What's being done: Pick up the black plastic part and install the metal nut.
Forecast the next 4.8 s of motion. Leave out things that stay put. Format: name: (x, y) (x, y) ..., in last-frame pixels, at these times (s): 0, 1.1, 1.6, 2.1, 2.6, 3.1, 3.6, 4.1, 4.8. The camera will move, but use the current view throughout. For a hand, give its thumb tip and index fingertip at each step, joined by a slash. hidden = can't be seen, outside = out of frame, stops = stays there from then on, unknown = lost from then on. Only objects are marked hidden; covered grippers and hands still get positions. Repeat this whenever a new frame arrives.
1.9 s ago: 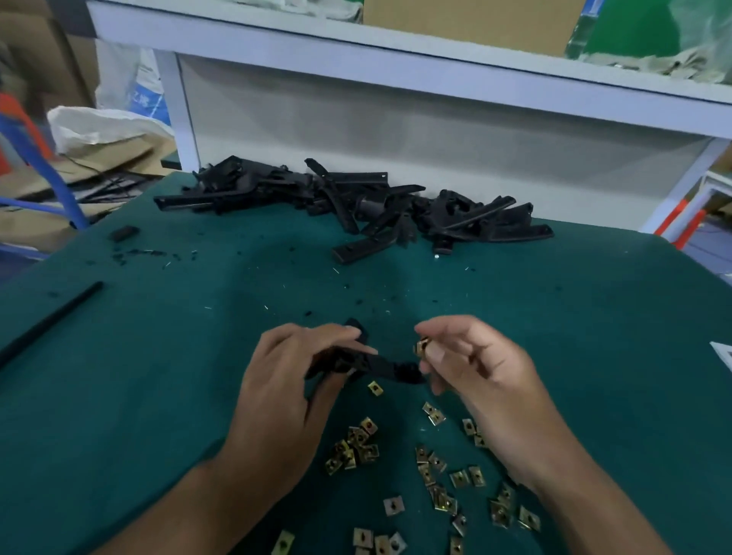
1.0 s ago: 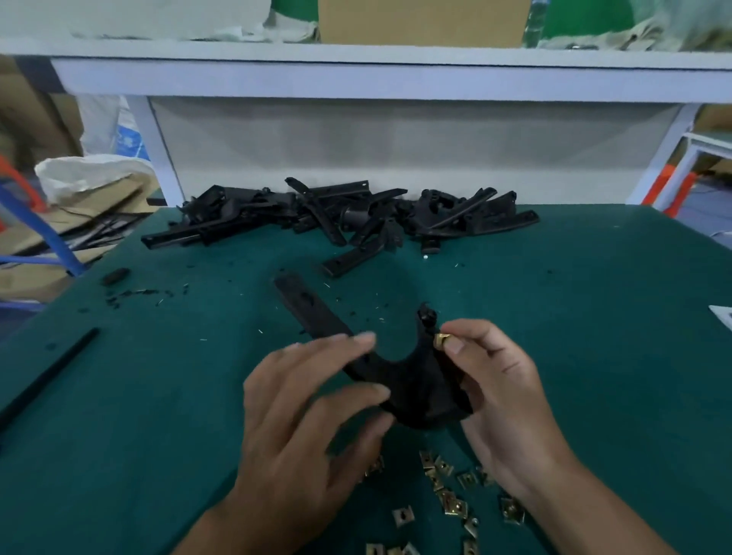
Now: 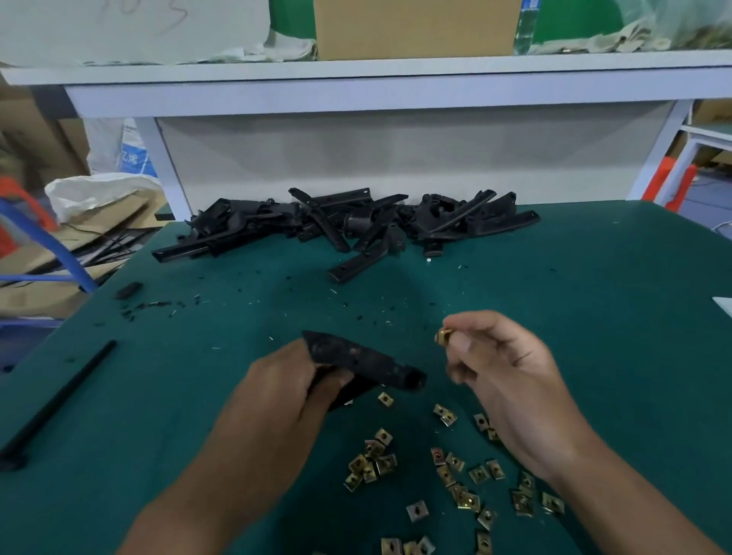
black plastic bracket: (357, 366) (400, 418) (395, 412) (372, 388) (363, 363) (369, 373) (368, 374) (363, 379) (373, 387)
brass clip nut: (443, 336) (402, 392) (401, 391) (386, 380) (356, 361) (361, 377) stops
brass clip nut: hidden hidden hidden hidden (436, 414) (436, 365) (439, 371) (433, 353) (414, 377)
left hand: (354, 365)/(375, 369) (398, 415)/(399, 414) (399, 411)/(392, 404) (386, 391)/(388, 378) (356, 367)/(351, 355) (373, 378)/(362, 361) (376, 377)/(363, 367) (377, 375)/(367, 368) (391, 391)/(379, 376)
right hand: (462, 340)/(443, 328) (412, 393)/(401, 383) (406, 386)/(400, 385) (406, 384)/(385, 366) (429, 421)/(425, 407) (442, 361)/(430, 353) (443, 362)/(429, 357) (444, 348)/(433, 343) (425, 378)/(414, 367)

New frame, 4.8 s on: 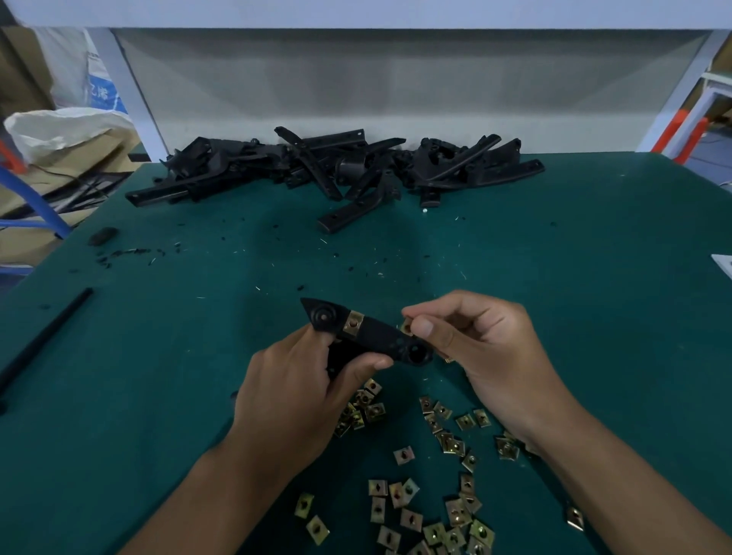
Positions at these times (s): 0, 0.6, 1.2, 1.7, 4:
brass clip nut: (353, 324) (357, 325) (347, 317) (344, 307) hidden
brass clip nut: (407, 327) (407, 331) (389, 336) (396, 314) hidden
left hand: (382, 341)/(370, 326) (382, 340)/(368, 326) (371, 333)/(344, 337) (367, 321)/(377, 339) (389, 234)/(373, 220)
right hand: (419, 329)/(407, 318) (415, 330)/(404, 320) (393, 348)/(385, 325) (399, 339)/(400, 296) (539, 422)/(561, 435)

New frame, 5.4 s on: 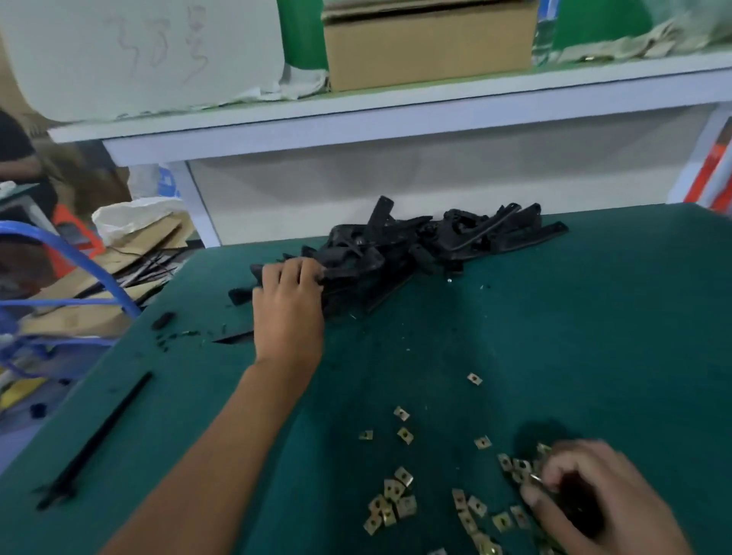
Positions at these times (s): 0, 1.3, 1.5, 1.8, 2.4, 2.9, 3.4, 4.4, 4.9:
black plastic bracket: hidden (378, 400) (388, 406) (428, 452) (434, 490) (431, 496) (435, 503) (425, 506) (390, 472)
brass clip nut: hidden (445, 420) (450, 416) (458, 409) (474, 393) (472, 402) (461, 441) (454, 460) (401, 405)

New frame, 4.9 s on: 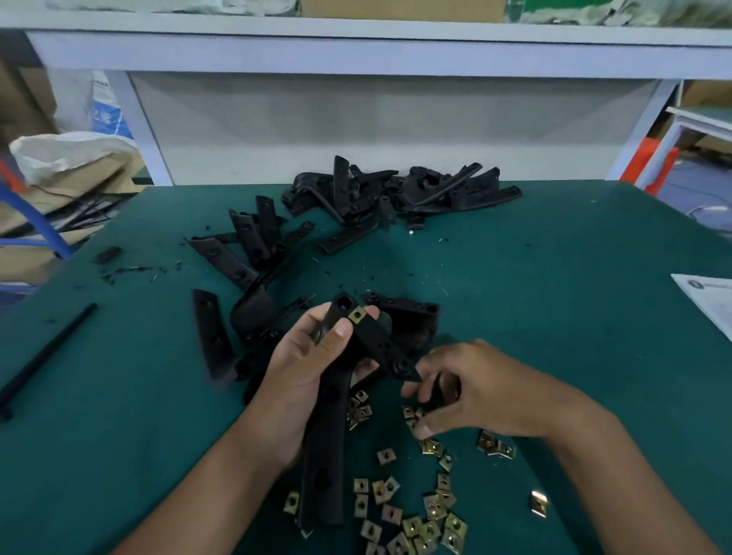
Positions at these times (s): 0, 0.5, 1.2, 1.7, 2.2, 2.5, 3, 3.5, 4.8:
black plastic bracket: (343, 372) (357, 376) (363, 383) (365, 382) (366, 380) (365, 382) (364, 384) (360, 387) (386, 361)
brass clip nut: (357, 315) (364, 323) (360, 331) (362, 332) (363, 333) (358, 330) (364, 331) (363, 330) (359, 326)
copper-tinted clip nut: hidden hidden (422, 332) (419, 334) (412, 342) (407, 339) (412, 343) (407, 347) (405, 323)
left hand: (350, 322)/(360, 310) (374, 338)/(371, 297) (404, 373)/(389, 337) (407, 374)/(400, 346) (408, 374)/(404, 349) (404, 371)/(399, 343) (406, 369)/(397, 347) (403, 371)/(391, 347) (384, 346)/(357, 293)
right hand: (410, 433)/(407, 402) (414, 358)/(411, 354) (421, 339)/(413, 309) (429, 330)/(414, 320) (423, 332)/(406, 329) (419, 329)/(401, 330) (423, 343)/(412, 342) (418, 344)/(407, 341) (405, 331)/(403, 305)

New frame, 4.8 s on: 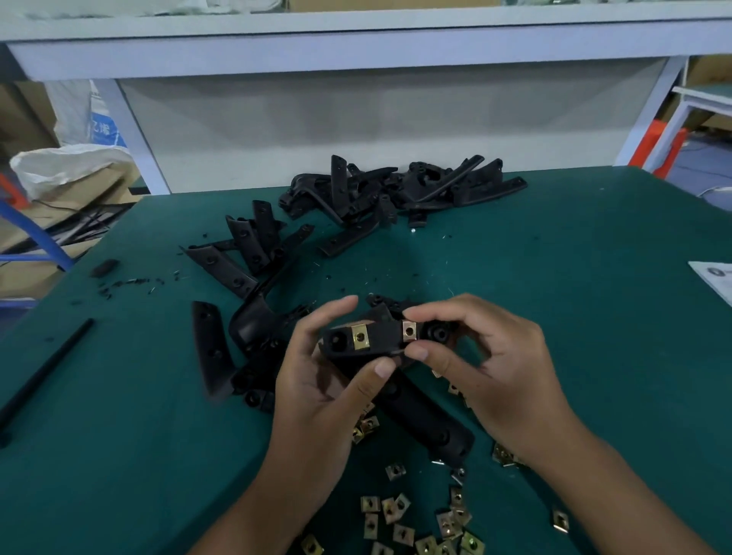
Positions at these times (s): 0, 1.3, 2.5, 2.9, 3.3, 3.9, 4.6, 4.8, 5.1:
black plastic bracket: hidden hidden hidden hidden hidden (304, 313) (312, 322) (296, 340) (315, 352)
brass clip nut: hidden hidden hidden hidden hidden hidden (467, 396) (465, 376) (383, 345)
left hand: (387, 358)/(357, 301) (374, 355)/(363, 323) unknown

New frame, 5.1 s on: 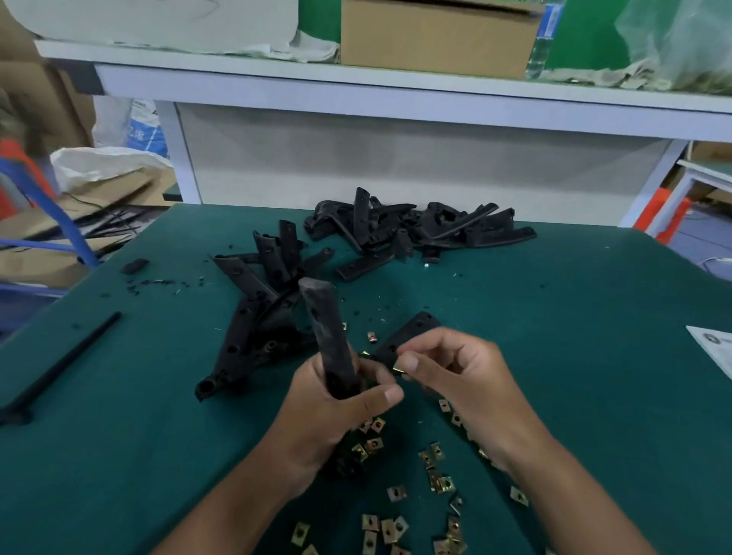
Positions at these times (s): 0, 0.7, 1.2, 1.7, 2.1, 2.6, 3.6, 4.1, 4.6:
black plastic bracket: (337, 366) (326, 366) (322, 361) (321, 366) (327, 364) (325, 363) (342, 368) (367, 388) (375, 389)
brass clip nut: (400, 367) (386, 360) (388, 359) (385, 360) (382, 365) (387, 360) (392, 375) (394, 382) (405, 380)
left hand: (405, 401)/(369, 396) (398, 366)/(378, 365) (388, 371)/(368, 369) (390, 376)/(374, 363) (395, 379)/(374, 358) (387, 373)/(356, 369) (390, 377)/(368, 388) (375, 360)/(395, 375) (362, 349)/(396, 365)
right hand: (405, 359)/(399, 354) (394, 366)/(390, 352) (402, 365)/(393, 356) (397, 368)/(393, 352) (395, 368)/(388, 352) (399, 359)/(395, 352) (384, 384)/(383, 371) (392, 386)/(388, 376) (401, 384)/(388, 380)

